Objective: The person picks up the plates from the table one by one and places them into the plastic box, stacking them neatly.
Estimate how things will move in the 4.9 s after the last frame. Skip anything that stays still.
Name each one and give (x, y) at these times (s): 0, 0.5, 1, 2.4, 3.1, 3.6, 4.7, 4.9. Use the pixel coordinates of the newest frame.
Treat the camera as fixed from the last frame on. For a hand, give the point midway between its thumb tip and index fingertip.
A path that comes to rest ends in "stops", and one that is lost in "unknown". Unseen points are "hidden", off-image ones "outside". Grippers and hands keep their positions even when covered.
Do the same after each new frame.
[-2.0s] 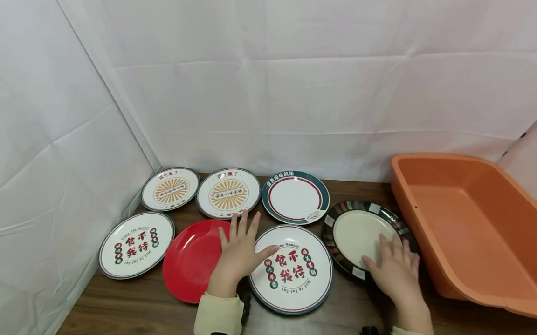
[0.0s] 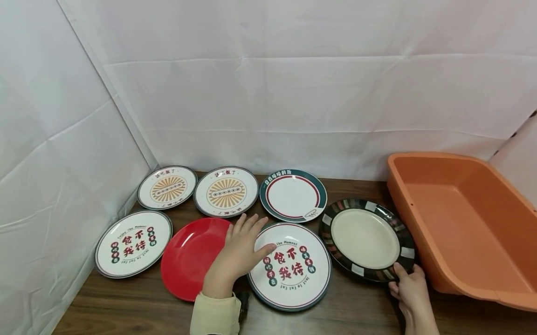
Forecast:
cream plate with dark striped rim: (367, 239) (367, 234) (344, 218) (305, 219) (293, 218) (283, 215) (272, 212) (273, 212)
orange plastic tub: (472, 229) (472, 229) (472, 229) (472, 229) (472, 229) (463, 232) (423, 235) (411, 234)
right hand: (402, 258) (400, 252) (383, 230) (351, 223) (418, 225) (433, 250) (369, 254) (358, 254)

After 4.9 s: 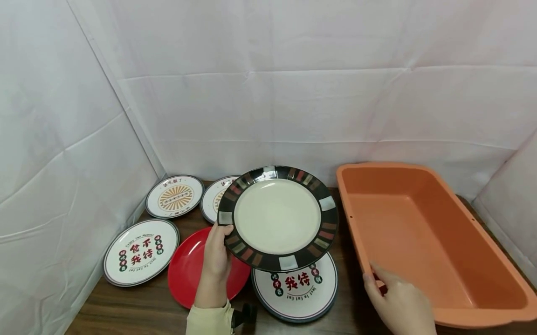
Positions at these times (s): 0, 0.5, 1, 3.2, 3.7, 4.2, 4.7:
cream plate with dark striped rim: (278, 219) (279, 218) (281, 219) (401, 181) (398, 190) (393, 194) (392, 192)
orange plastic tub: (420, 242) (412, 241) (409, 241) stops
left hand: (238, 217) (238, 218) (241, 218) (355, 172) (358, 181) (351, 184) (359, 187)
right hand: (366, 263) (352, 261) (350, 260) (446, 180) unknown

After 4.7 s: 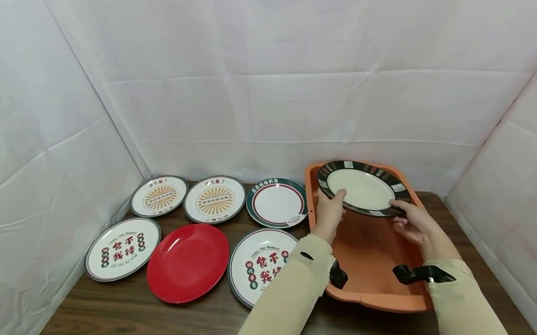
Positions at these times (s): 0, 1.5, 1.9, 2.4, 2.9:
cream plate with dark striped rim: (363, 189) (363, 193) (364, 199) (362, 207) (359, 211)
left hand: (333, 184) (328, 204) (329, 208) (331, 214) (332, 216)
right hand: (386, 200) (382, 206) (386, 212) (386, 220) (387, 225)

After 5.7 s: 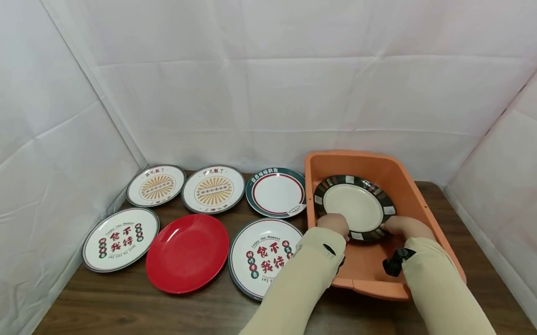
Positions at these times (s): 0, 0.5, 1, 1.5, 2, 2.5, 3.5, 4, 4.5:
white plate with red Chinese characters: (267, 257) (267, 257) (267, 257) (267, 257) (267, 257) (270, 260) (272, 269) (271, 268) (268, 267)

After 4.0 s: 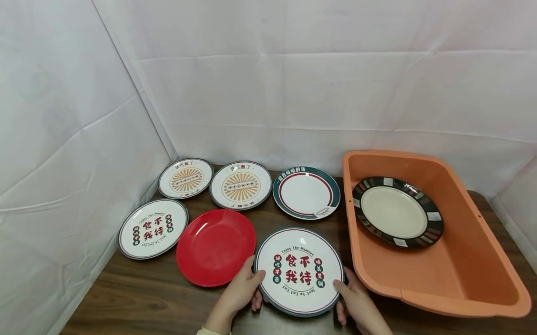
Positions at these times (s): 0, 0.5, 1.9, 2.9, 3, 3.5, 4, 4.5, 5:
white plate with red Chinese characters: (298, 271) (296, 270) (298, 265) (363, 236) (367, 232) (382, 215) (393, 205) (394, 204) (399, 200)
left hand: (267, 259) (263, 255) (261, 245) (319, 218) (324, 215) (337, 199) (350, 188) (352, 186) (357, 183)
right hand: (337, 269) (334, 267) (337, 264) (409, 234) (414, 231) (425, 218) (436, 208) (438, 209) (443, 206)

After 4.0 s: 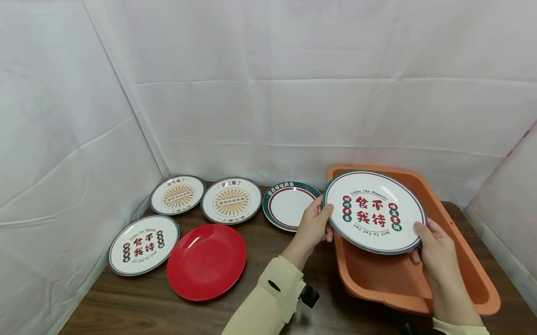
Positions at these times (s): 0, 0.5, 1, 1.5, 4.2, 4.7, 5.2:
white plate with red Chinese characters: (373, 212) (374, 211) (378, 208) (392, 198) (381, 220) stops
left hand: (333, 197) (335, 196) (340, 193) (350, 186) (358, 225) (357, 227) unknown
right hand: (411, 214) (413, 215) (417, 212) (430, 208) (419, 221) stops

